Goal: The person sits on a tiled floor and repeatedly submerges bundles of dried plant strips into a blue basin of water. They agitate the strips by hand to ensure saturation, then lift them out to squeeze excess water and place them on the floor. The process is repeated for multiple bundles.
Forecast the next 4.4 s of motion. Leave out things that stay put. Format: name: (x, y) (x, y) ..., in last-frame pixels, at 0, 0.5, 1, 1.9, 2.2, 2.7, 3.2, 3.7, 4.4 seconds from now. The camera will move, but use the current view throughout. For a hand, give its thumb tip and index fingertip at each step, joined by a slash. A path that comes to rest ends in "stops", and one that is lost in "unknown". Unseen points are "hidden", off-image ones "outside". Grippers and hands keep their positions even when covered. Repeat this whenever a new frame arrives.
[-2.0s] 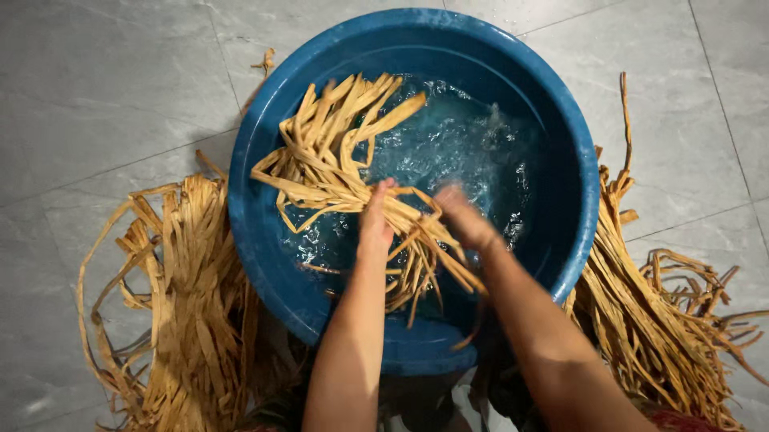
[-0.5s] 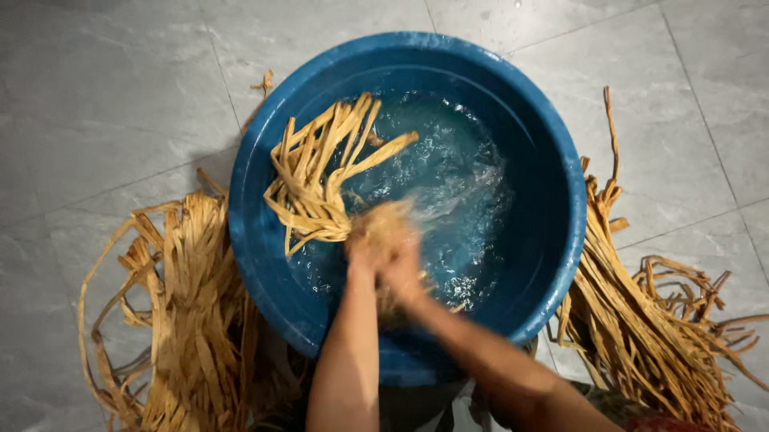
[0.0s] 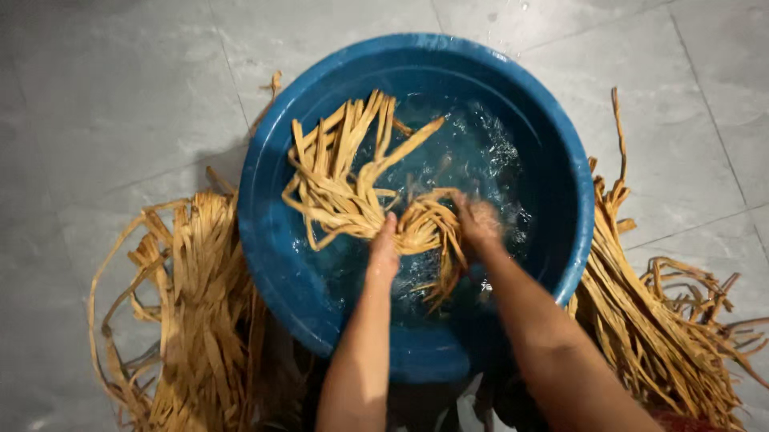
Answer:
small bundle of dried plant strips: (375, 214) (360, 215) (394, 211) (453, 212) (429, 296) (387, 287) (411, 302) (424, 312) (430, 313)
left hand: (388, 219)/(391, 216) (369, 223)/(376, 222) (415, 233)/(409, 227) (374, 245)/(438, 236) (283, 280)/(391, 214) (367, 281)/(411, 223) (445, 335)/(458, 278) (469, 322)/(472, 267) (463, 315)/(474, 255)
right hand: (453, 198)/(455, 215) (399, 244)/(403, 232) (382, 235)/(397, 202) (434, 218)/(429, 222) (429, 324)/(422, 286) (421, 388)/(420, 323) (483, 297)/(465, 247) (469, 317)/(478, 239) (518, 298)/(553, 248)

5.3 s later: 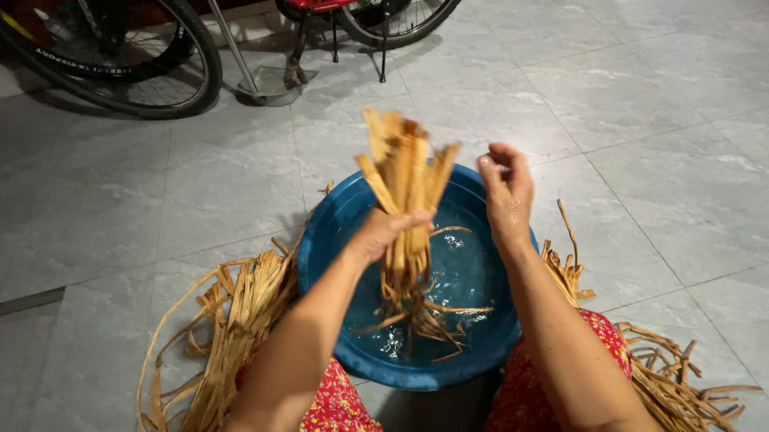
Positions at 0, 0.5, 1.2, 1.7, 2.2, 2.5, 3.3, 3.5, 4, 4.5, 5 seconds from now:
small bundle of dried plant strips: (406, 222) (423, 227) (431, 234) (429, 240) (426, 240) (423, 247) (421, 250) (424, 249) (429, 249) (422, 257) (421, 256)
left hand: (430, 220)/(431, 207) (444, 243)/(446, 220) (452, 241)/(454, 227) (454, 258)/(455, 245) (453, 254)/(449, 249) (450, 247)/(447, 239) (447, 239)/(444, 235) (452, 248)/(448, 239) (460, 253)/(455, 242) (455, 249)/(448, 249) (445, 247)/(444, 242)
right hand: (471, 169)/(479, 159) (422, 208)/(424, 186) (429, 187)/(429, 173) (414, 223)/(410, 166) (417, 204)/(412, 187) (413, 193)/(415, 192) (415, 194)/(414, 187) (416, 196)/(412, 177) (423, 191)/(421, 177) (425, 179)/(427, 193) (419, 182)/(419, 185)

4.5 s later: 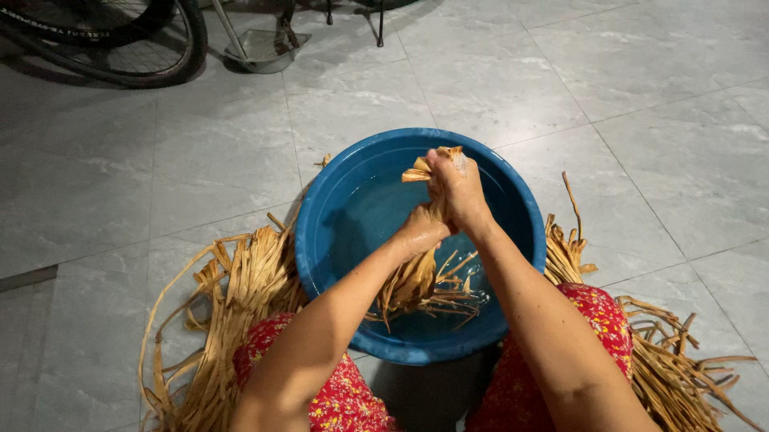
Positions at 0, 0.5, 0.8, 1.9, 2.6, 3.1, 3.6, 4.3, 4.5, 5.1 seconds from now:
small bundle of dried plant strips: (427, 234) (425, 233) (404, 211) (499, 155) (594, 272) (646, 336) (596, 314) (596, 314) (596, 314) hidden
left hand: (460, 226)/(453, 227) (450, 225)/(448, 220) (426, 169)/(420, 167) (432, 218)/(426, 197) (380, 208)/(373, 180) (379, 205)/(373, 182) (380, 214)/(376, 193) (531, 257)/(535, 256) (531, 319)/(533, 309) (514, 314)/(506, 312)
right hand: (432, 153)/(433, 167) (426, 156)/(425, 160) (408, 186)/(414, 136) (561, 90)/(565, 79) unknown

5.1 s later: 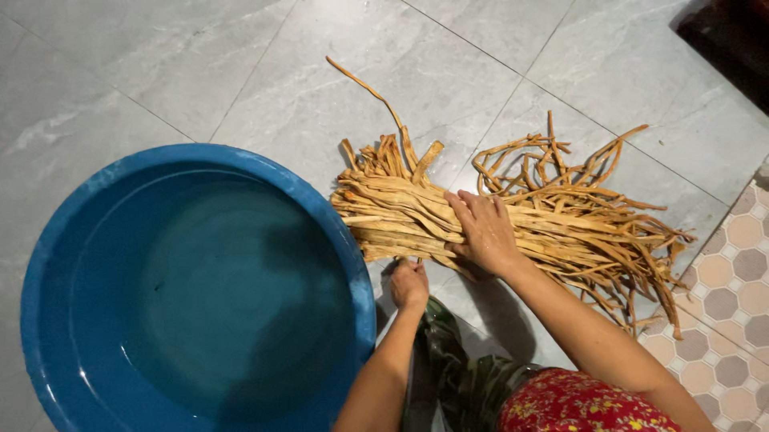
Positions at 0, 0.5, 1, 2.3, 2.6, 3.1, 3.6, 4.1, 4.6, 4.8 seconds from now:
large bundle of dried plant strips: (499, 226) (499, 226) (499, 226) (499, 226) (504, 233) (506, 234) (512, 236) stops
single thin dried plant strip: (396, 120) (413, 140) (409, 141) (463, 223) (468, 227) (464, 226) (467, 217) (462, 225) stops
left hand: (422, 265)/(414, 267) (432, 301)/(422, 299) (434, 274)/(427, 272) (455, 227)/(450, 222) (465, 237)/(463, 206) (468, 245)/(463, 206) (460, 232)/(459, 224) (461, 234)/(457, 227) stops
right hand: (451, 248)/(451, 194) (462, 238)/(456, 203) (433, 180)/(436, 176) (453, 235)/(447, 233) (471, 239)/(461, 238) (468, 216)/(460, 212) (480, 217)/(478, 212) (466, 217)/(461, 200) (456, 220)/(460, 216) (465, 207)/(468, 195)

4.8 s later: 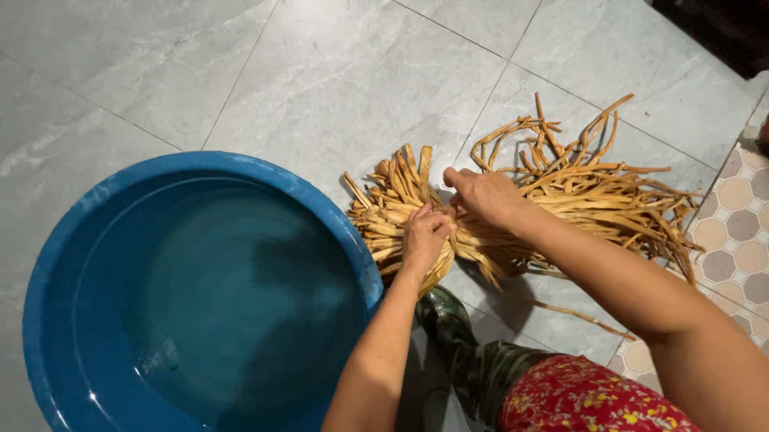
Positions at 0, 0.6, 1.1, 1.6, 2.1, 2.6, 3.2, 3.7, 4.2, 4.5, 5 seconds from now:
large bundle of dried plant strips: (505, 223) (504, 222) (505, 221) (505, 224) (506, 224) (508, 222) (501, 225) (498, 229) (535, 268) (524, 290) (479, 341)
single thin dried plant strip: (453, 221) (453, 223) (456, 227) (453, 226) (453, 220) (452, 221) (451, 236) hidden hidden hidden hidden
left hand: (453, 225)/(447, 225) (456, 227)/(449, 223) (453, 224)/(454, 215) (440, 217)/(440, 217) (456, 228)/(447, 225) (439, 229)/(447, 215) (410, 275)/(416, 274) (412, 238)/(408, 226) (499, 293)/(456, 222) (480, 280)/(443, 240) (492, 349)/(452, 282)
right hand: (455, 199)/(457, 186) (445, 202)/(454, 197) (462, 232)/(468, 230) (456, 214)/(464, 209) (454, 218)/(463, 208) (451, 221)/(459, 212) (425, 164)/(437, 154) (411, 199)/(408, 185) (494, 307)/(476, 180) (468, 258)/(474, 207) (437, 342)/(414, 212)

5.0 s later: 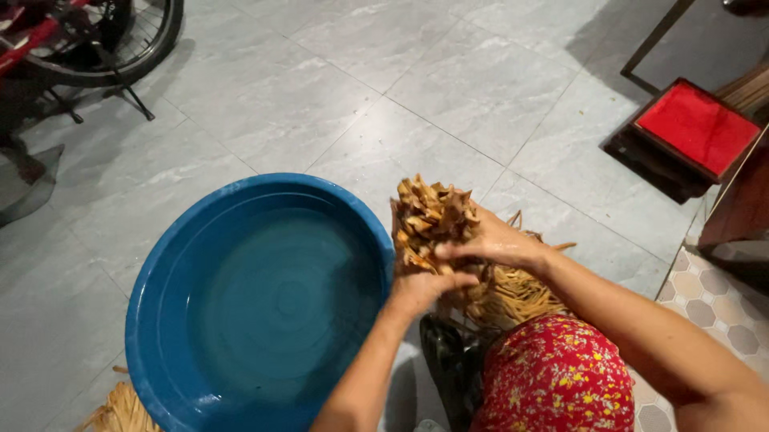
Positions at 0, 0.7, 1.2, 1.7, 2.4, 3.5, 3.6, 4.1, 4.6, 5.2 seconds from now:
large bundle of dried plant strips: (463, 252) (449, 276) (446, 281) (438, 286) (460, 282) (439, 272) (438, 274) (426, 272) (418, 270) (416, 270)
single flat dried plant strip: hidden (419, 200) (458, 111) (409, 170) (383, 201) (491, 201) (495, 218) (433, 255) (421, 256) (411, 259)
left hand: (471, 282)/(453, 243) (436, 257)/(407, 221) (439, 261)/(427, 243) (427, 281)/(405, 252) (434, 290)/(413, 234) (426, 276)/(380, 239) (422, 271)/(377, 239) (397, 267)/(378, 249) (385, 267)/(384, 271) (390, 262)/(383, 274)
right hand: (440, 256)/(438, 198) (425, 213)/(414, 202) (342, 101)/(335, 104) unknown

